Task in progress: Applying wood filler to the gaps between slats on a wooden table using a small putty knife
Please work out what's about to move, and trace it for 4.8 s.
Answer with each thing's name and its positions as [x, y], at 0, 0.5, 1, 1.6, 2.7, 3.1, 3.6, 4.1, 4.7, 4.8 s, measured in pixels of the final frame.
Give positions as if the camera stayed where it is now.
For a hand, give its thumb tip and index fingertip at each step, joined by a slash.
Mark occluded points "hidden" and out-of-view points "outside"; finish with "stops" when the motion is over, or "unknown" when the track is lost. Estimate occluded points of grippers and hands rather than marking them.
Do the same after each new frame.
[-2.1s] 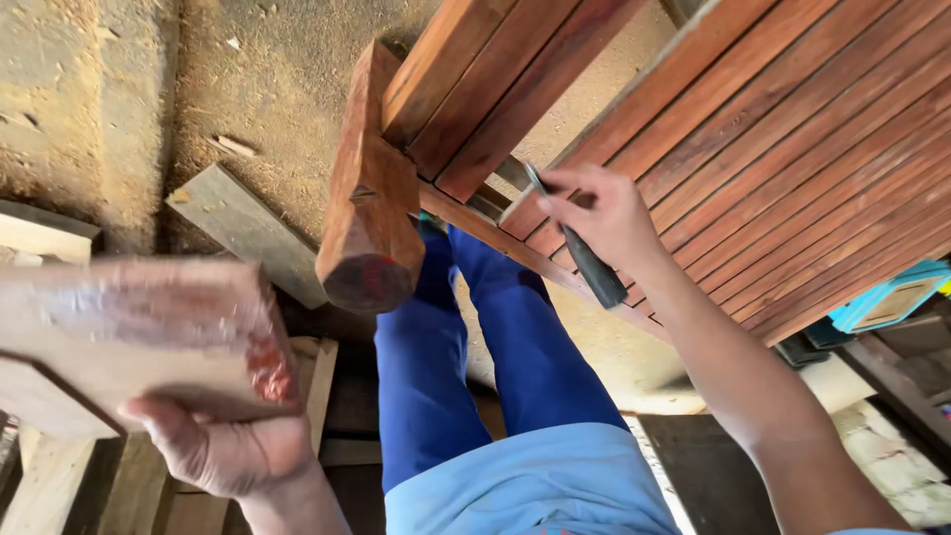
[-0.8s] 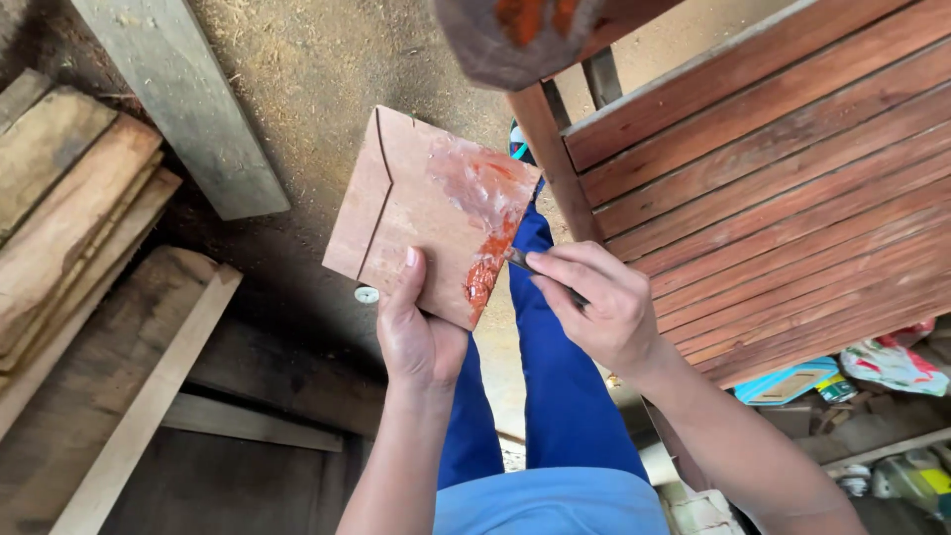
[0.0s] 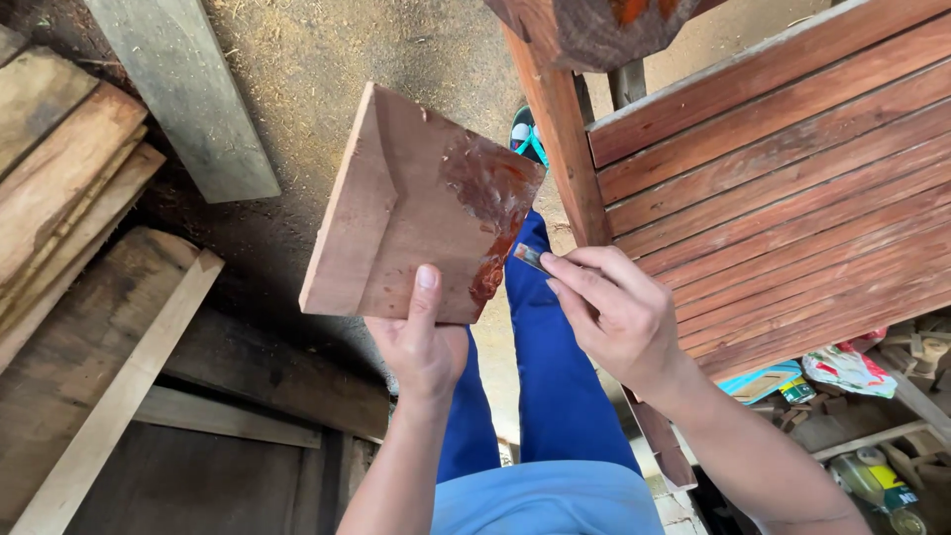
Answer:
square wooden palette board with red filler: [419, 208] [401, 211] [381, 223] [373, 218] [398, 228] [423, 198] [464, 185] [505, 211] [522, 199] [525, 203]
small putty knife with dark handle: [544, 265] [591, 265] hidden hidden [806, 17] [646, 170] [582, 247] [647, 270] [674, 256] [664, 257]
left hand: [427, 264]/[390, 236] [397, 256]/[368, 236] [389, 265]/[346, 238] [379, 261]/[337, 234] [405, 272]/[363, 236] [429, 245]/[390, 215] [462, 226]/[433, 215] [498, 235]/[491, 219] [524, 251]/[482, 225] [528, 256]/[482, 229]
right hand: [552, 273]/[539, 261] [584, 246]/[565, 226] [600, 71]/[610, 91] [603, 75]/[602, 88] outside/[661, 1] [605, 73]/[622, 63] [587, 257]/[568, 236] [630, 259]/[626, 252] [662, 248]/[650, 232] [650, 249]/[639, 233]

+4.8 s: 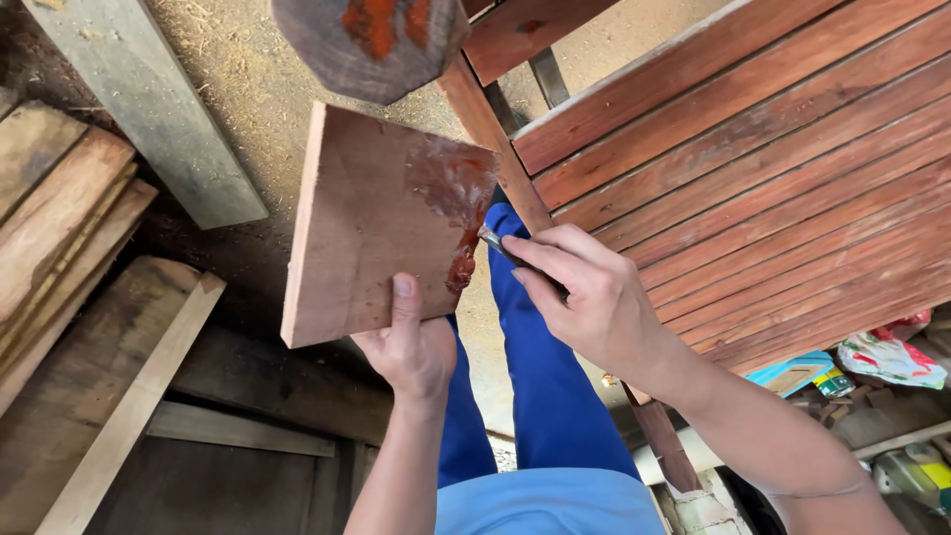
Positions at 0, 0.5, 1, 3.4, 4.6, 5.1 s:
square wooden palette board with red filler: [386, 223] [354, 221] [348, 222] [341, 237] [357, 239] [361, 248]
small putty knife with dark handle: [532, 269] [504, 265] [498, 261] hidden [554, 61] [562, 98]
left hand: [394, 277]/[343, 253] [359, 275]/[326, 246] [344, 268]/[329, 239] [357, 272]/[304, 248] [366, 282]/[319, 253] [361, 286]/[325, 257]
right hand: [519, 262]/[502, 246] [504, 273]/[488, 259] [504, 261]/[489, 257] unknown

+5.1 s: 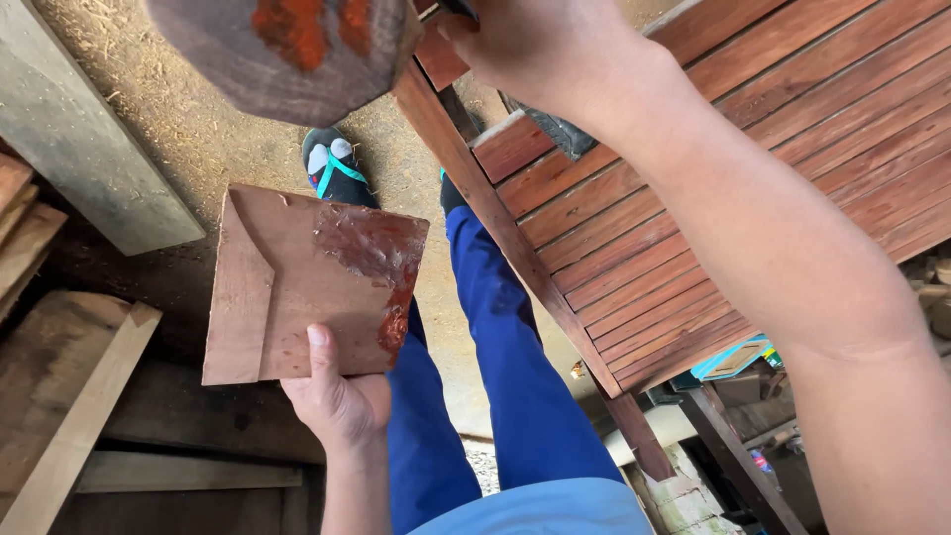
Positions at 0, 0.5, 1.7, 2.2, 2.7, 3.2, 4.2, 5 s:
square wooden palette board with red filler: [312, 285] [294, 286] [361, 261] [242, 150] [184, 122] [191, 122] [180, 129] [154, 113]
small putty knife with dark handle: [528, 113] [538, 150] [500, 367] [356, 285] [271, 239] [258, 250] [247, 239] [237, 227]
left hand: [315, 331]/[270, 297] [297, 320]/[258, 305] [353, 276]/[336, 267] [237, 172]/[221, 154] [178, 159]/[152, 138] [199, 180]/[170, 160] [157, 158]/[156, 153] [177, 169]/[153, 154]

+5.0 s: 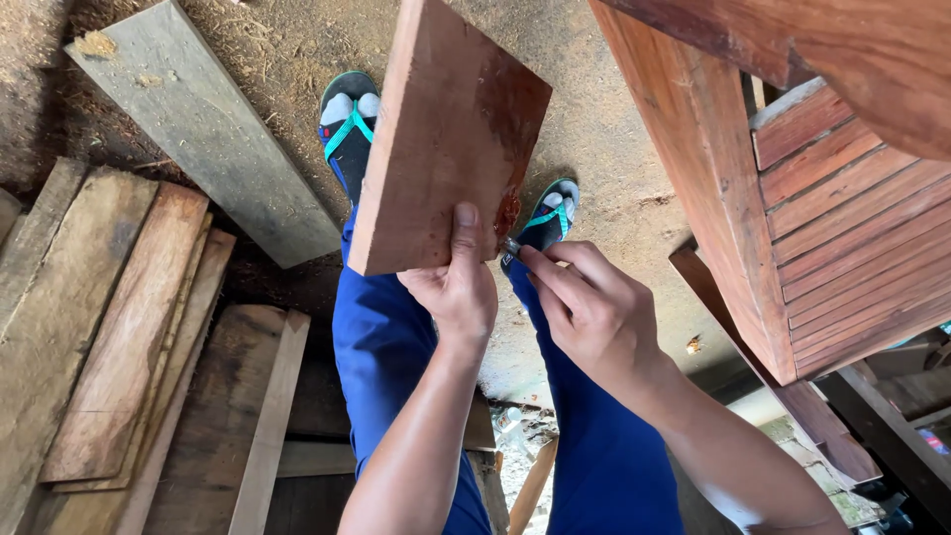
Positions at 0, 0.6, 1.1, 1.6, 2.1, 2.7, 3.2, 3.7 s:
square wooden palette board with red filler: [452, 137] [441, 133] [469, 125] [462, 132] [468, 133] [469, 135] [461, 140] [468, 135]
small putty knife with dark handle: [523, 257] [704, 219] hidden hidden hidden hidden hidden [559, 269]
left hand: [472, 200]/[451, 186] [448, 172]/[408, 159] [466, 158]/[433, 141] [461, 164]/[426, 144] [464, 171]/[428, 154] [466, 171]/[431, 154] [460, 192]/[433, 192] [465, 184]/[437, 168]
right hand: [540, 265]/[523, 257] [681, 209]/[673, 177] [804, 107]/[814, 76] [698, 78]/[700, 63] [682, 110]/[683, 94] [766, 127]/[771, 91] [736, 173]/[738, 135] [552, 274]/[543, 250]

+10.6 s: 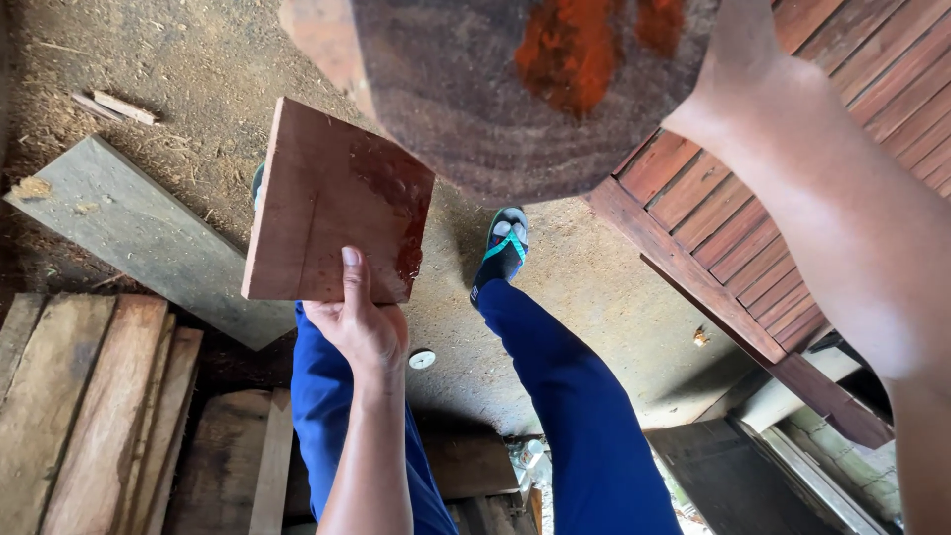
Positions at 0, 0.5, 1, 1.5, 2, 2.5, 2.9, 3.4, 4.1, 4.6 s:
square wooden palette board with red filler: [339, 208] [326, 209] [336, 203] [358, 215] [382, 251] [477, 327] [644, 345] [760, 300] [736, 280] [809, 274]
small putty knife with dark handle: hidden hidden hidden [498, 306] [475, 328] [635, 436] [746, 418] [862, 404] [858, 419] [851, 413]
left hand: [346, 240]/[318, 229] [339, 240]/[308, 229] [341, 243]/[313, 225] [344, 243]/[332, 232] [375, 272]/[362, 275] [470, 353]/[464, 331] [652, 381]/[616, 358] [772, 332]/[721, 309] [744, 309]/[685, 293] [823, 314]/[758, 291]

